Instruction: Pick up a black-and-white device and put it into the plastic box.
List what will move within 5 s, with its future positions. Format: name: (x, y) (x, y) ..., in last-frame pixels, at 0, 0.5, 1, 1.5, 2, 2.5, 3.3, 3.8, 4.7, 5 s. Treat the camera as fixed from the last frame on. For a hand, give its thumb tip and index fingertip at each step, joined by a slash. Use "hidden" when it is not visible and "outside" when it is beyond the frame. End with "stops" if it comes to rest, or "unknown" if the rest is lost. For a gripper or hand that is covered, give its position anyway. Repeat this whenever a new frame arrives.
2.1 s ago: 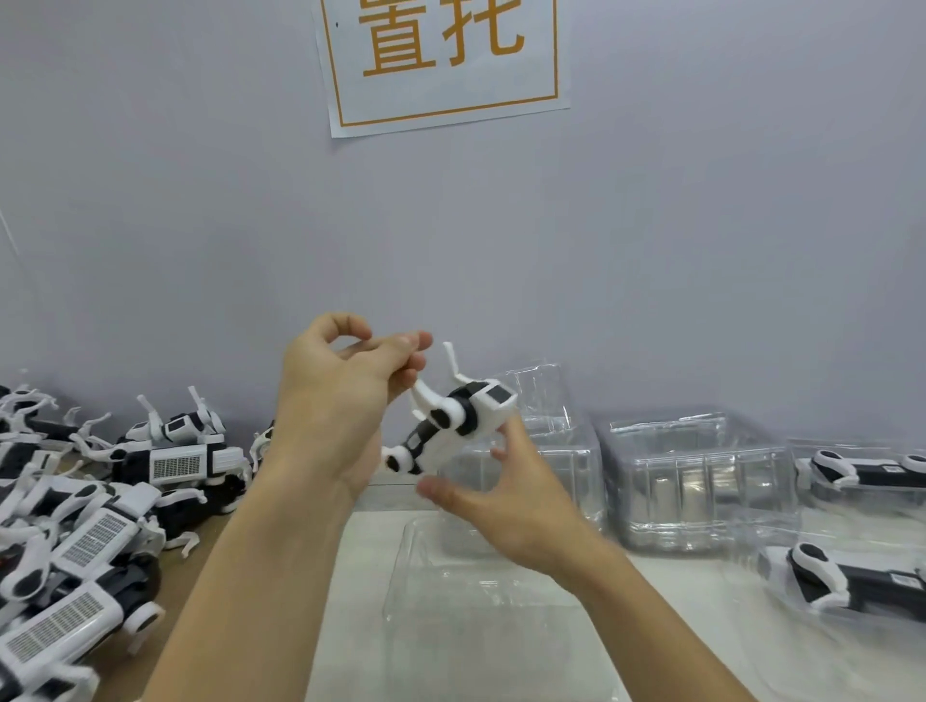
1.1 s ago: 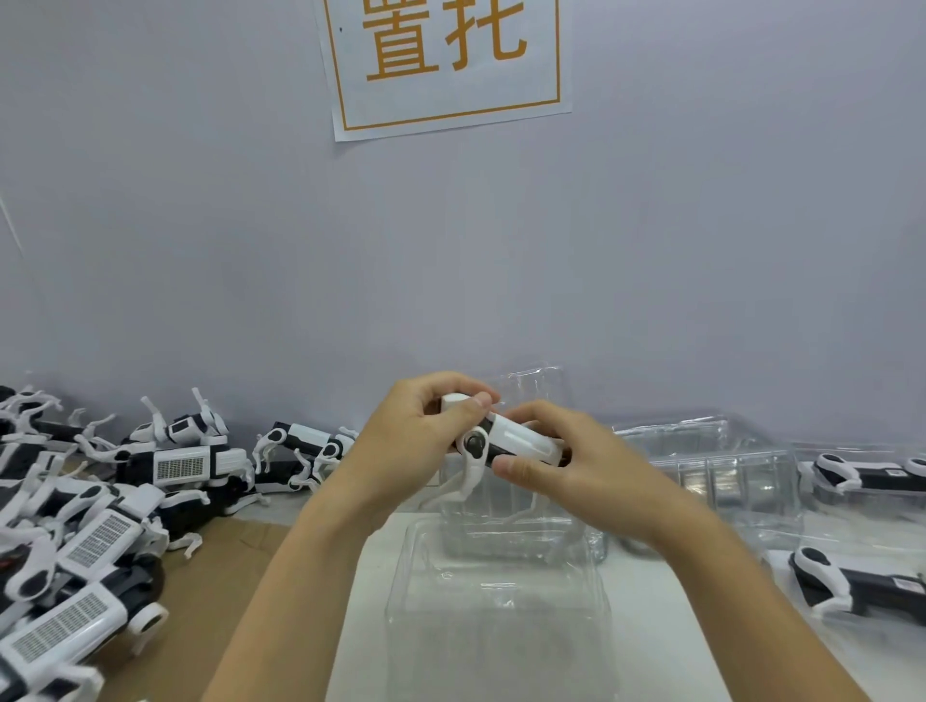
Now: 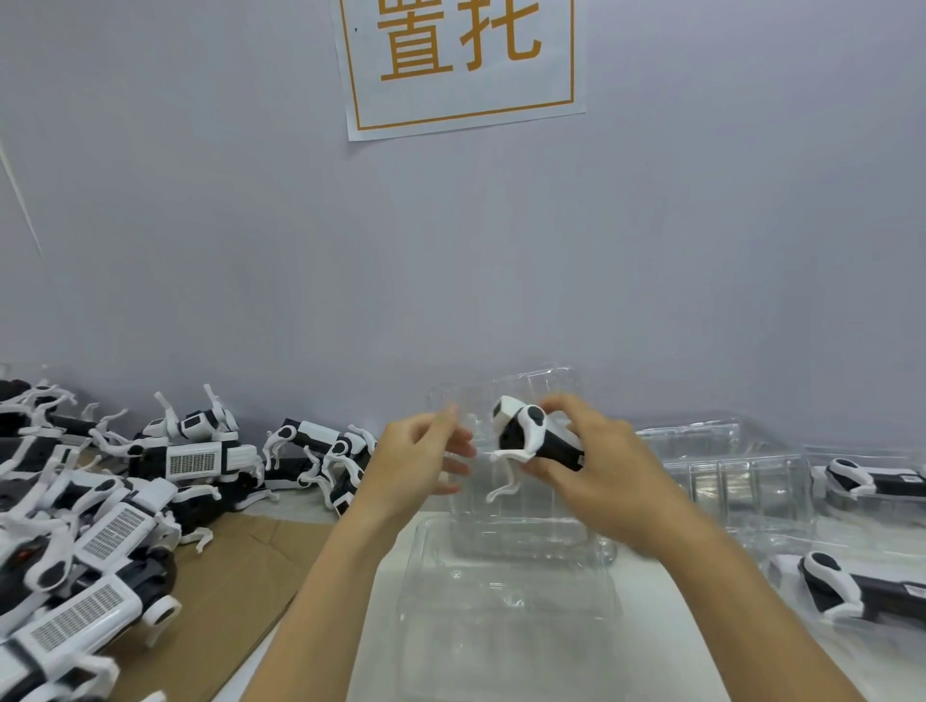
black-and-white robot dog toy: (550, 440) (480, 514) (488, 519) (492, 545) (495, 549) (496, 553) (499, 564) (498, 571) (486, 584) (488, 581)
left hand: (456, 407)/(477, 441) (429, 526)/(447, 531) (453, 530)/(476, 531) (442, 527)/(470, 528) (457, 520)/(479, 522) (458, 527)/(477, 517) (469, 547)/(480, 521) (449, 563)/(475, 526) stops
right hand: (515, 458)/(528, 416) (451, 532)/(457, 496) (484, 529)/(479, 517) (466, 556)/(464, 520) (460, 569)/(463, 523) (464, 569)/(465, 532) (473, 580)/(470, 535) (473, 589)/(469, 540) (445, 576)/(440, 546) (443, 580)/(442, 546)

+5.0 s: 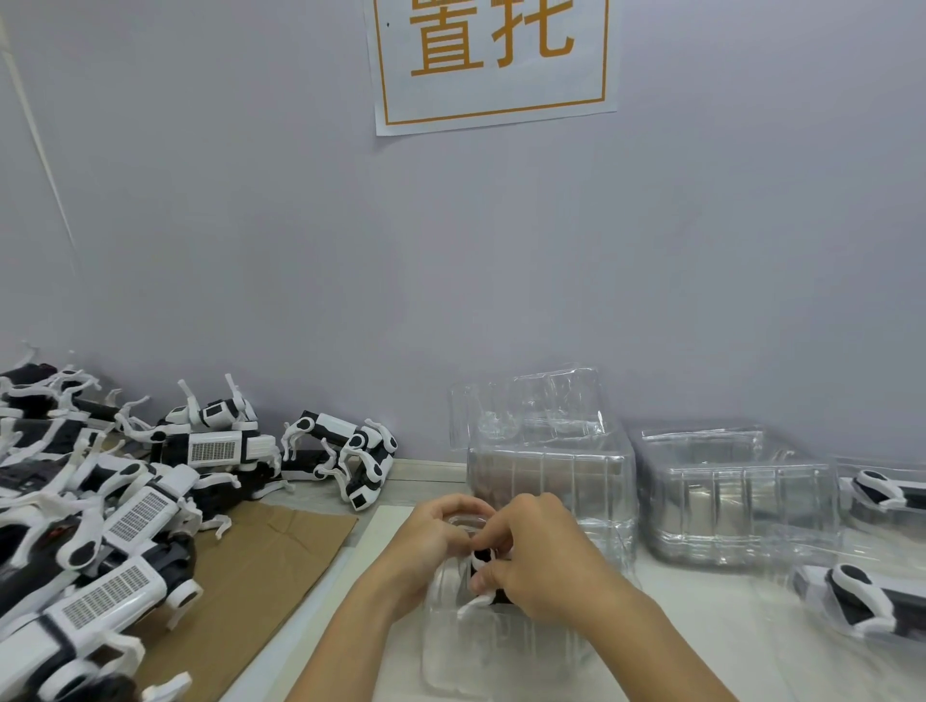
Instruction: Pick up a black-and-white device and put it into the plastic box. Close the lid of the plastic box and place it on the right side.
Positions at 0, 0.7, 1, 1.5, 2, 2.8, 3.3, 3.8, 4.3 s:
black-and-white robot dog toy: (506, 579) (530, 575) (529, 574) (528, 576) (514, 582) (530, 579) (542, 582) (545, 581) (557, 475)
clear plastic box: (521, 605) (530, 604) (530, 605) (529, 605) (524, 608) (530, 607) (538, 606) (541, 606) (564, 500)
left hand: (472, 558)/(500, 525) (457, 539)/(489, 524) (462, 539)/(492, 525) (460, 543)/(491, 529) (461, 540)/(491, 529) (469, 545)/(492, 533) (561, 602)/(565, 539) (555, 651)/(570, 547) (575, 561)/(593, 435)
right hand: (462, 576)/(461, 542) (571, 579)/(569, 550) (578, 579)/(576, 555) (558, 554)/(565, 546) (477, 566)/(480, 546) (558, 548)/(553, 549) (557, 542)/(549, 545) (552, 512)/(549, 535) (590, 398)/(583, 368)

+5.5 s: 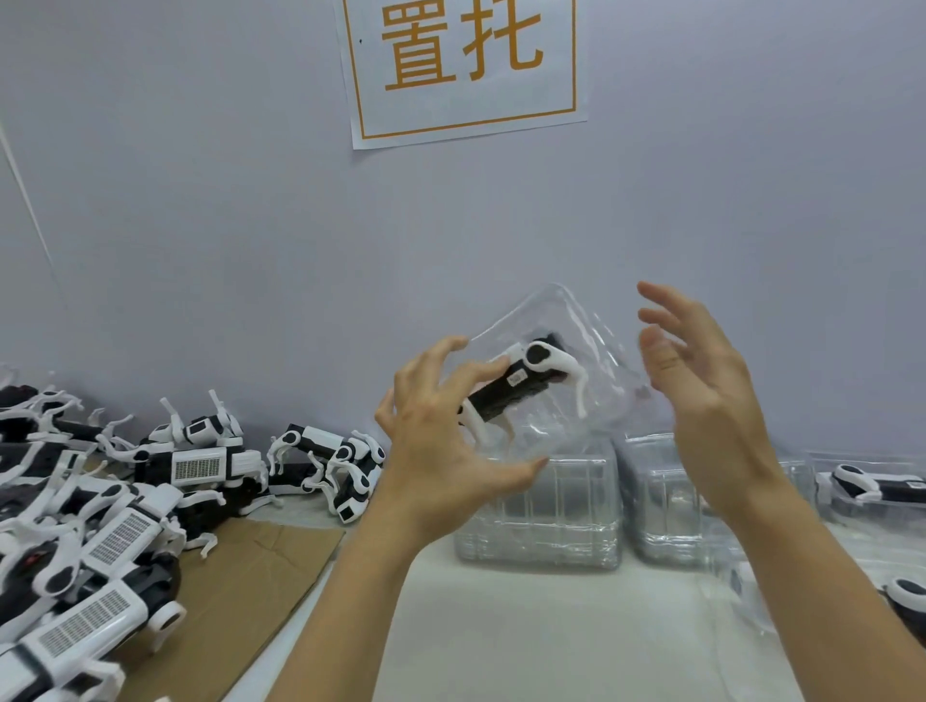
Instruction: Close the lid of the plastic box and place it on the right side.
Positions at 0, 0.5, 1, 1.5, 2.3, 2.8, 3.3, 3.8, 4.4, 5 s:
black-and-white robot dog toy: (515, 384) (413, 358) (422, 363) (438, 367) (510, 410) (501, 433) (529, 564) (892, 584) stops
clear plastic box: (532, 384) (403, 373) (405, 368) (420, 371) (490, 421) (494, 455) (525, 593) (869, 604) stops
left hand: (558, 468)/(524, 371) (358, 364)/(420, 367) (355, 369)/(438, 380) (368, 375)/(438, 376) (446, 397)/(481, 396) (481, 445)/(502, 426) (540, 629)/(545, 541) (474, 486)/(450, 503) (493, 526)/(521, 541) (431, 515)/(444, 519)
right hand: (649, 324)/(638, 280) (556, 366)/(538, 340) (465, 424)/(457, 407) (473, 437)/(469, 426) (532, 369)/(532, 344) (594, 362)/(563, 361) (644, 376)/(611, 370) (539, 444)/(514, 446) (483, 507)/(468, 515) (504, 589)/(500, 592)

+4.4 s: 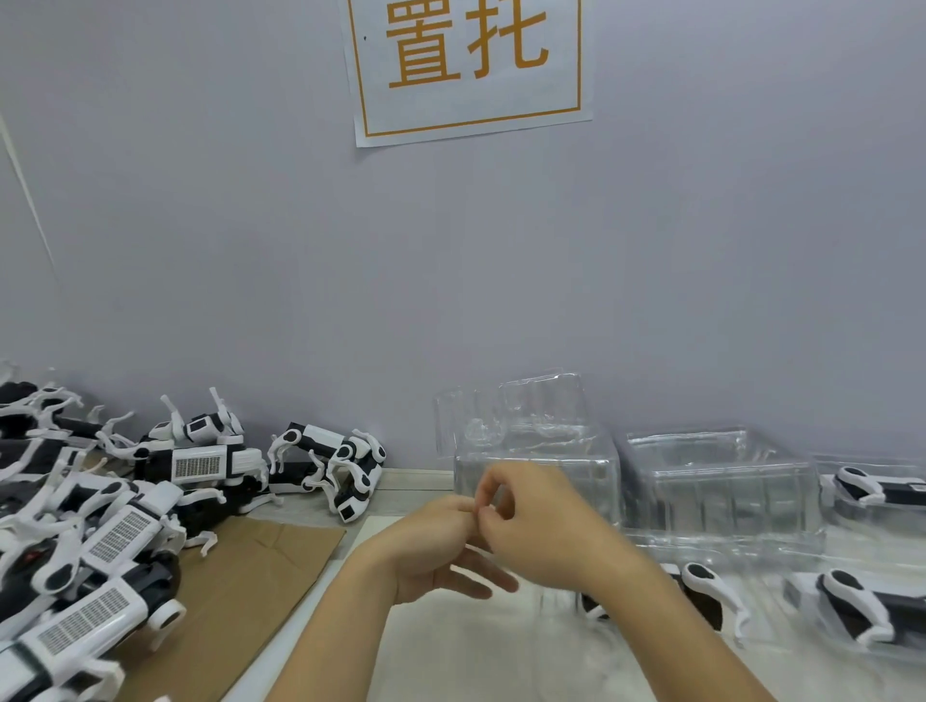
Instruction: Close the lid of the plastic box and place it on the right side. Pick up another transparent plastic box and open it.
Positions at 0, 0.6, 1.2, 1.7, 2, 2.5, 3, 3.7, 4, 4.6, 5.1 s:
clear plastic box: (511, 415) (511, 415) (511, 415) (518, 419) (524, 415) (526, 412) (519, 381) (518, 399) (532, 450) (559, 631) (572, 613)
black-and-white robot dog toy: (352, 486) (352, 486) (352, 486) (352, 486) (352, 486) (352, 486) (352, 486) (352, 486) (352, 486) (352, 486) (370, 468)
left hand: (495, 526)/(524, 541) (432, 515)/(446, 518) (448, 474)/(436, 437) (455, 469)/(451, 428) (454, 464)/(451, 430) (477, 462)/(456, 409) (449, 403)/(428, 400) (430, 430)/(407, 390) (377, 425)/(392, 428) (379, 522)/(377, 503) (382, 494)/(367, 464)
right hand: (486, 507)/(470, 514) (507, 590)/(502, 592) (697, 563)/(721, 605) (570, 475)/(583, 395) (581, 463)/(599, 392) (580, 460)/(607, 395) (589, 395)/(602, 410) (587, 383)/(614, 354) (603, 395)/(603, 387) (622, 540)/(616, 520) (610, 537)/(604, 516)

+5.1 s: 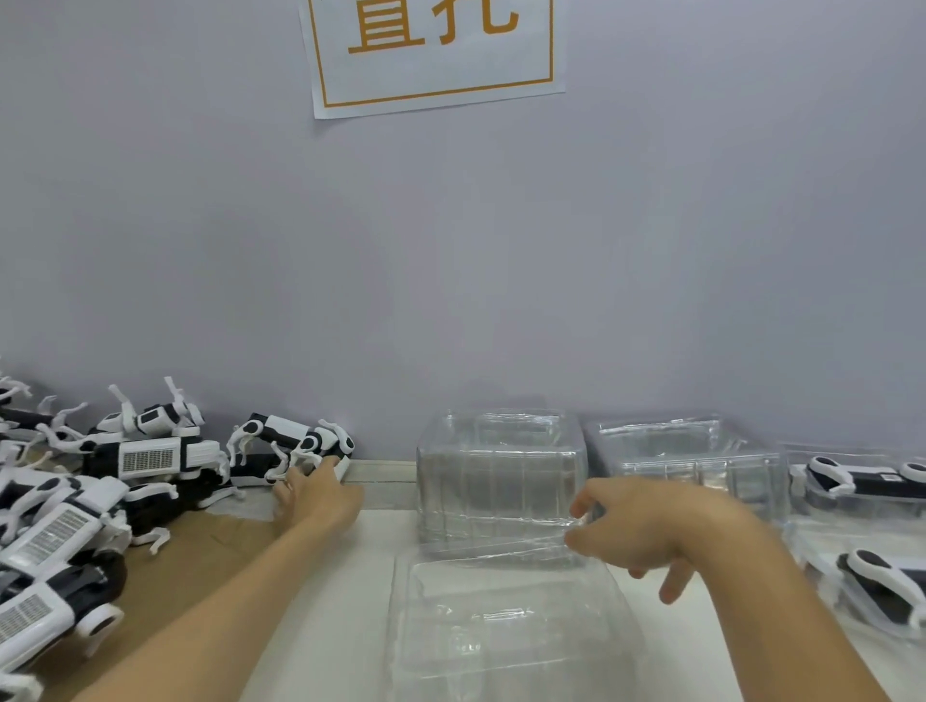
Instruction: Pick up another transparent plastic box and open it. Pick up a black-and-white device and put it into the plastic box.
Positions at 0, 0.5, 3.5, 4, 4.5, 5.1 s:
right hand: (572, 533)/(569, 510) (558, 530)/(553, 500) unknown

